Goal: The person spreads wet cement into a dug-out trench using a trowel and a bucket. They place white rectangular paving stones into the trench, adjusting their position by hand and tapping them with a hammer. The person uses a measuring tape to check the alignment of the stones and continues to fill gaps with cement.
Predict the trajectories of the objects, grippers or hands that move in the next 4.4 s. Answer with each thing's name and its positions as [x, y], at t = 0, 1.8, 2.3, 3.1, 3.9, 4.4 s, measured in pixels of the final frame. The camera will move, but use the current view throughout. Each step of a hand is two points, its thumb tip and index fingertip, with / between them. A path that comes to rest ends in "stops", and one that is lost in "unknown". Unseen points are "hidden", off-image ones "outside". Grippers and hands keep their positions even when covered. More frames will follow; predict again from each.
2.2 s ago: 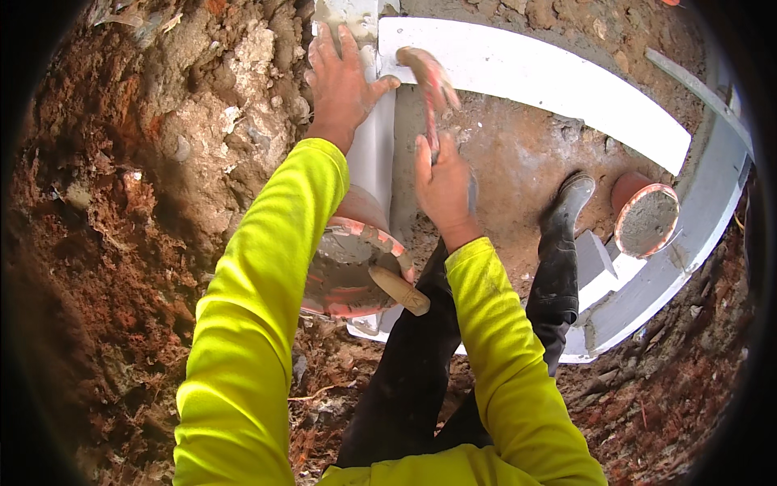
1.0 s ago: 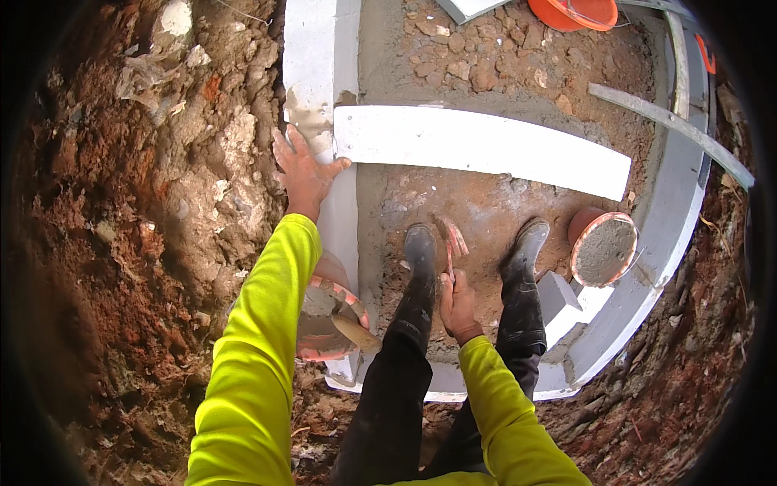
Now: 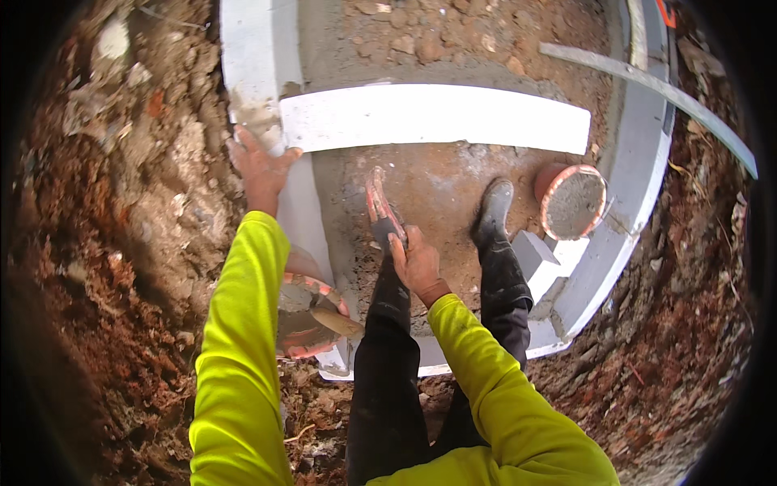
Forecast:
red-handled claw hammer: [385, 211] [438, 226] stops
wooden-handled trowel: [314, 306] [324, 200] [312, 136] [327, 129] [340, 161] [301, 306]
left hand: [300, 148]/[238, 125] [304, 354]/[303, 343] [342, 371]/[337, 362] [354, 375]/[349, 365] [364, 375]/[356, 365] [358, 372]/[350, 359]
right hand: [395, 233]/[406, 226] [382, 206]/[375, 183] [375, 163]/[354, 140] [374, 168]/[352, 147] [389, 181]/[369, 158] [338, 335]/[319, 310]

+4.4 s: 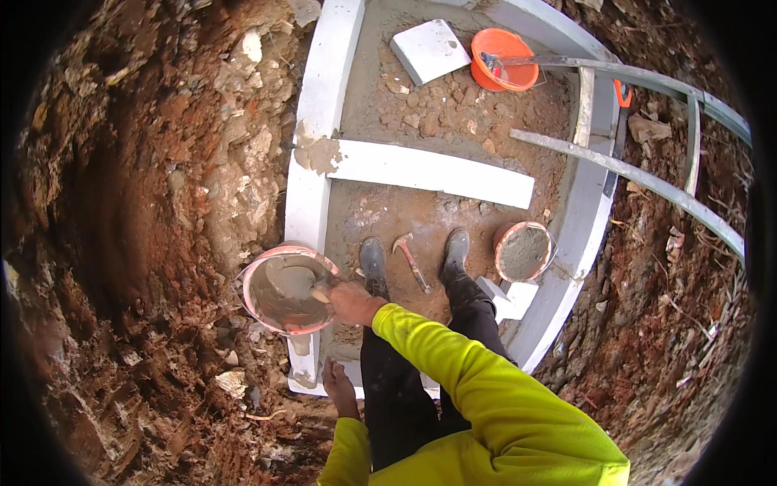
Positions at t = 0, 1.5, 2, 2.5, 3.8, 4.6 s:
white tape measure: hidden hidden hidden hidden [399, 248] [352, 211]
left hand: [333, 367]/[326, 358] [400, 284]/[381, 255] [314, 385]/[292, 373] [513, 368]/[501, 343] [406, 249]/[395, 233] [360, 210]/[350, 197]

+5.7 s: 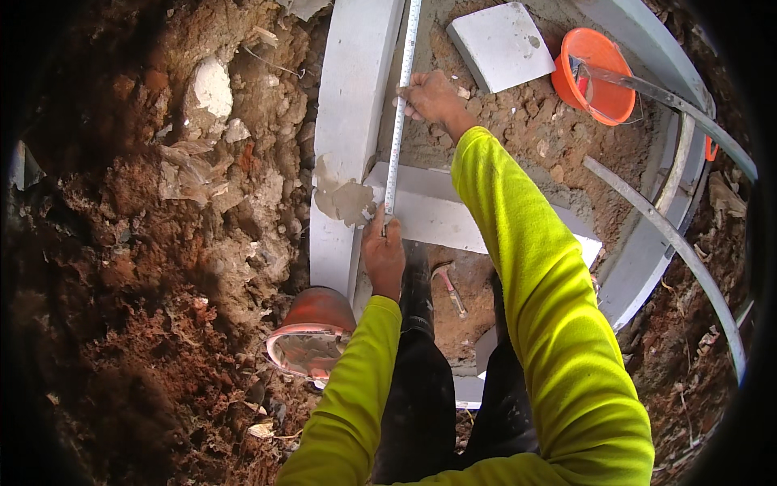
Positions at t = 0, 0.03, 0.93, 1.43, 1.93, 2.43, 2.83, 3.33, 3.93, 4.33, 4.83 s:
white tape measure: [386, 226] [386, 227] [388, 228] [388, 229] [389, 226] [385, 227] [384, 227] [386, 226] [420, 274] [539, 280] [584, 303]
left hand: [394, 222]/[382, 206] [395, 222]/[382, 205] [403, 233]/[389, 212] [402, 232]/[389, 211] [402, 231]/[390, 209] [399, 231]/[386, 208] [399, 231]/[386, 206] [401, 231]/[387, 207] [428, 283]/[420, 258] [527, 279]/[527, 277] [589, 254]/[586, 250]
right hand: [397, 88]/[400, 95] [397, 88]/[400, 95] [401, 84]/[401, 92] [402, 81]/[401, 91] [405, 78]/[403, 90] [409, 79]/[404, 90] [409, 78]/[405, 89] [410, 77]/[405, 88] [463, 143]/[452, 153] [563, 258]/[557, 258] [582, 306]/[590, 289]

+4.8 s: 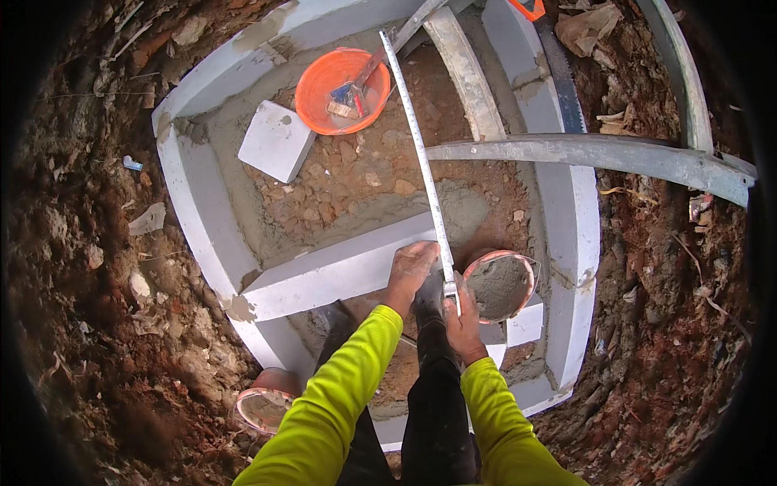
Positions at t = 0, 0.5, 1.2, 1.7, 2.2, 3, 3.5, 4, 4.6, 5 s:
white tape measure: [452, 295] [480, 340] [451, 310] [420, 284] [442, 308] [440, 293] [441, 294] [442, 292] [443, 298] [452, 356]
bright orange bucket with tools: [344, 91] [339, 90] [247, 130] stops
left hand: [429, 246]/[429, 243] [343, 132]/[336, 124] [252, 180]/[243, 164] [396, 206]/[403, 210] [381, 117]/[392, 129] [378, 176]/[375, 170] [405, 290]/[396, 237] [404, 282]/[403, 233] [403, 284]/[402, 233] [396, 284]/[411, 275]
right hand: [446, 301]/[454, 277] [480, 347]/[482, 332] [452, 320]/[457, 301] [418, 292]/[423, 273] [442, 313]/[443, 308] [440, 300]/[439, 291] [442, 298]/[443, 289] [443, 297]/[443, 287] [443, 302]/[442, 294] [449, 361]/[453, 344]

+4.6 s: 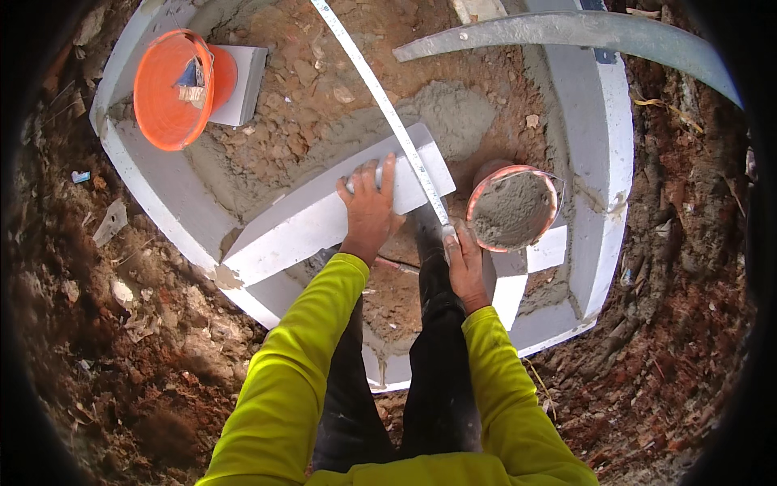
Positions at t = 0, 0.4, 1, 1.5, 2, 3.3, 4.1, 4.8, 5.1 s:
wooden-handled trowel: hidden hidden [295, 367] [295, 367] [295, 367] [295, 367] [294, 365] [371, 367] [523, 243]
white tape measure: [449, 234] [465, 310] [335, 322] [251, 274] [245, 272] stops
left hand: [400, 218]/[388, 156] [380, 234]/[401, 215] [310, 312]/[343, 290] [266, 266]/[245, 265] [297, 298]/[259, 299] [390, 341]/[390, 332] [327, 375]/[331, 370] [338, 379]/[341, 371] [361, 346]/[360, 336]
right hand: [450, 238]/[450, 226] [462, 315]/[466, 291] [339, 338]/[338, 302] [348, 311]/[351, 284] [420, 294]/[429, 274] [555, 274]/[558, 254] [321, 381]/[308, 368] [415, 391]/[405, 382] [538, 272]/[541, 256]

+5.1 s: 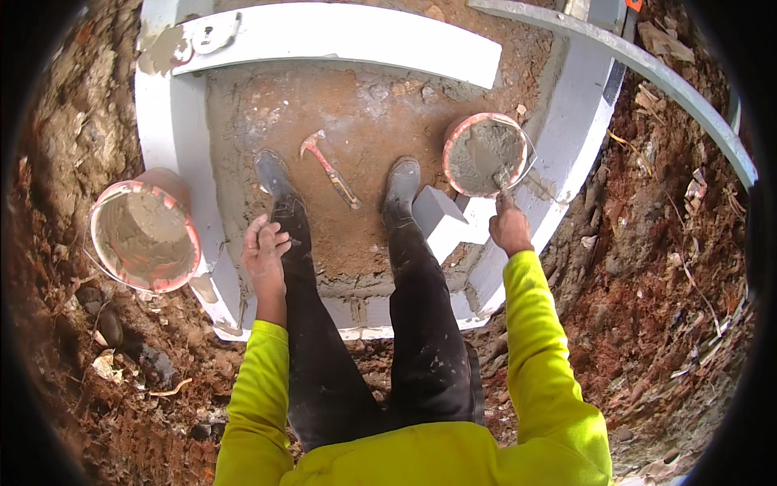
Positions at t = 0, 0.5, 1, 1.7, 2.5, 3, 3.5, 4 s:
wooden-handled trowel: [499, 177] [478, 174] [416, 221] [290, 99] [294, 93] [318, 102] [353, 223] [328, 240]
faded red cement bucket: [484, 154] [487, 153] [429, 171] [268, 217] [276, 215] [267, 207] [276, 210] [287, 213]
left hand: [267, 233]/[266, 222] [450, 145]/[443, 142] [403, 209]/[396, 212] [276, 260]/[271, 266] [286, 257]/[279, 257] [276, 250]/[272, 258] [292, 242]/[286, 255] [271, 256]/[267, 265]
right hand: [497, 215]/[502, 202] [492, 190]/[488, 177] [433, 241]/[424, 224] [305, 103]/[306, 105] [302, 105]/[306, 95] [336, 139]/[339, 123] [376, 229]/[368, 219] [388, 255]/[376, 245]

